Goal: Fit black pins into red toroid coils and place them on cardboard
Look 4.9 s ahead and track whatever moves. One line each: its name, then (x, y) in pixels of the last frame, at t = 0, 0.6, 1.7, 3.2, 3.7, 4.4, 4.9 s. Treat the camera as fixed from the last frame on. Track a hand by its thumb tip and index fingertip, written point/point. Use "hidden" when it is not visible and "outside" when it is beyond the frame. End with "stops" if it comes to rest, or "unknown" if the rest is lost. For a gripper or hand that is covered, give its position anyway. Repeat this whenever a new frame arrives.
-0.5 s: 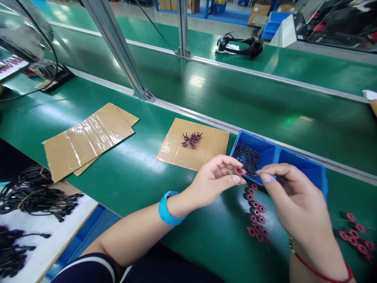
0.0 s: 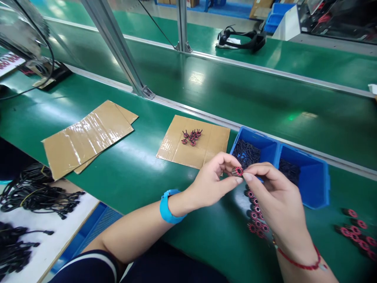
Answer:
thin black pin: hidden hidden hidden (255, 165) (253, 168) (252, 169) (248, 169)
left hand: (245, 180)/(239, 169) (244, 178)/(238, 170) (240, 171)/(239, 164) (244, 173)/(246, 169) stops
right hand: (244, 173)/(243, 176) (241, 172)/(242, 176) (252, 157)/(249, 159) (264, 158)/(267, 159) (259, 159)/(262, 160) (260, 160)/(264, 162) (253, 168)/(252, 168)

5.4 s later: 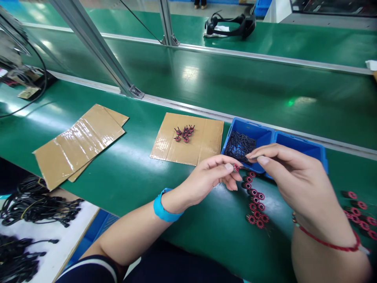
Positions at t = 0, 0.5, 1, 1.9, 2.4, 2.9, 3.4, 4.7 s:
red toroid coil: (236, 167) (235, 168) (236, 168) (233, 163) (226, 156) (229, 161) (230, 161) (223, 157)
thin black pin: (246, 163) (246, 163) (247, 164) (240, 158) (228, 148) (229, 154) hidden hidden
left hand: (238, 165)/(243, 167) (239, 166)/(241, 167) (239, 166)/(241, 167) (234, 163)/(238, 159) (231, 159)/(227, 154) (236, 166)/(227, 158) (237, 167)/(228, 158) (229, 161)/(226, 154)
right hand: (256, 156)/(249, 159) (255, 159)/(248, 163) (255, 159)/(250, 164) (246, 145)/(240, 141) (237, 143)/(234, 146) (248, 145)/(246, 145) (246, 149)/(243, 149) (281, 150)/(280, 145)

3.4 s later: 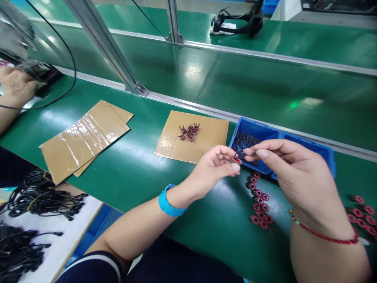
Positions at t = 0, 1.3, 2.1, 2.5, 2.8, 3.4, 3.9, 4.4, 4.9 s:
red toroid coil: (237, 160) (230, 157) (180, 138) hidden hidden hidden hidden hidden hidden
red toroid coil: (252, 186) (252, 186) (252, 186) (252, 186) (253, 184) (267, 193) (264, 192) (271, 195) (272, 198)
thin black pin: hidden hidden hidden hidden hidden (272, 185) (263, 187) (273, 190) (274, 194)
left hand: (245, 167)/(235, 158) (235, 161)/(233, 153) (181, 143)/(180, 136) (229, 192)/(233, 187) (250, 187)/(248, 182) (268, 193)/(264, 186) (270, 197)/(265, 187) (273, 197)/(271, 194) (276, 201)/(273, 198)
right hand: (254, 149)/(251, 149) (288, 151)/(287, 146) unknown

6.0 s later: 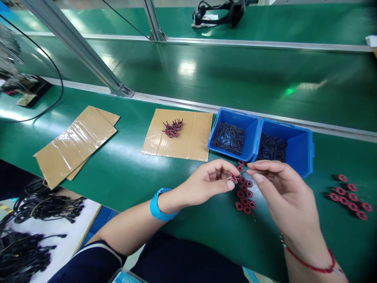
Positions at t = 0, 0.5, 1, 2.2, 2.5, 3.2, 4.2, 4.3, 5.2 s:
red toroid coil: (233, 179) (234, 180) (230, 174) (233, 180) (235, 183) (236, 188) (235, 185) (235, 182) (212, 152)
left hand: (240, 186)/(238, 178) (240, 188)/(237, 178) (238, 181)/(234, 173) (240, 188)/(237, 166) (240, 192)/(238, 167) (239, 197)/(242, 171) (238, 195)/(237, 178) (239, 192)/(236, 175) (215, 154)/(216, 148)
right hand: (253, 174)/(250, 166) (240, 178)/(240, 178) (253, 168)/(254, 166) (248, 174)/(242, 170) (246, 181)/(242, 169) (240, 186)/(239, 188) (255, 172)/(252, 176) (252, 173)/(249, 175) (225, 139)/(224, 141)

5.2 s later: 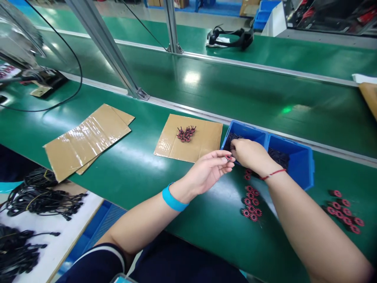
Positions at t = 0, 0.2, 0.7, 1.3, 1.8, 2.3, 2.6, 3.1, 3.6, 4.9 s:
red toroid coil: (229, 159) (225, 155) (225, 154) (238, 168) (241, 172) (245, 177) (246, 177) (246, 178) (246, 177) (243, 173)
thin black pin: hidden hidden hidden (254, 160) (264, 162) (260, 176) (258, 177) (258, 176) (254, 178) (255, 176)
left hand: (229, 161)/(230, 155) (225, 156)/(225, 151) (224, 156)/(224, 151) (239, 168)/(240, 165) (242, 172)/(241, 170) (247, 176)/(247, 176) (247, 176)/(247, 176) (247, 177)/(248, 176) (246, 175)/(247, 175) (246, 174)/(243, 171)
right hand: (233, 148)/(231, 150) (236, 146)/(234, 149) (237, 146)/(233, 149) (258, 154)/(259, 156) (265, 160)/(266, 159) (266, 173)/(266, 173) (264, 175)/(265, 175) (265, 174)/(265, 173) (259, 177)/(261, 175) (261, 175)/(262, 172)

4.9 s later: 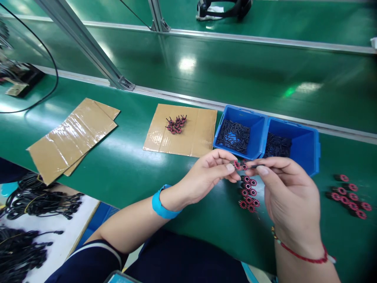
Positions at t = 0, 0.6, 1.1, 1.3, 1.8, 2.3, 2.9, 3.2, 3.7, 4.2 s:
red toroid coil: (237, 165) (237, 165) (238, 169) (238, 170) (239, 169) (236, 167) (234, 164) (209, 138) (188, 135) (182, 134)
thin black pin: (250, 167) (246, 169) (245, 174) (245, 176) (246, 176) (243, 166) (240, 160) hidden hidden hidden
left hand: (239, 166)/(236, 163) (238, 166)/(236, 162) (239, 164)/(239, 171) (241, 165)/(239, 174) (241, 166)/(239, 175) (237, 166)/(241, 164) (236, 164)/(240, 157) (211, 144)/(209, 139) (188, 139)/(189, 137) (209, 155)/(210, 148)
right hand: (257, 166)/(258, 163) (251, 169)/(253, 163) (265, 164)/(267, 162) (262, 166)/(262, 165) (260, 167)/(260, 165) (256, 169)/(255, 162) (268, 156)/(267, 148) (262, 148)/(262, 146) (264, 146)/(263, 149) (276, 146)/(270, 147)

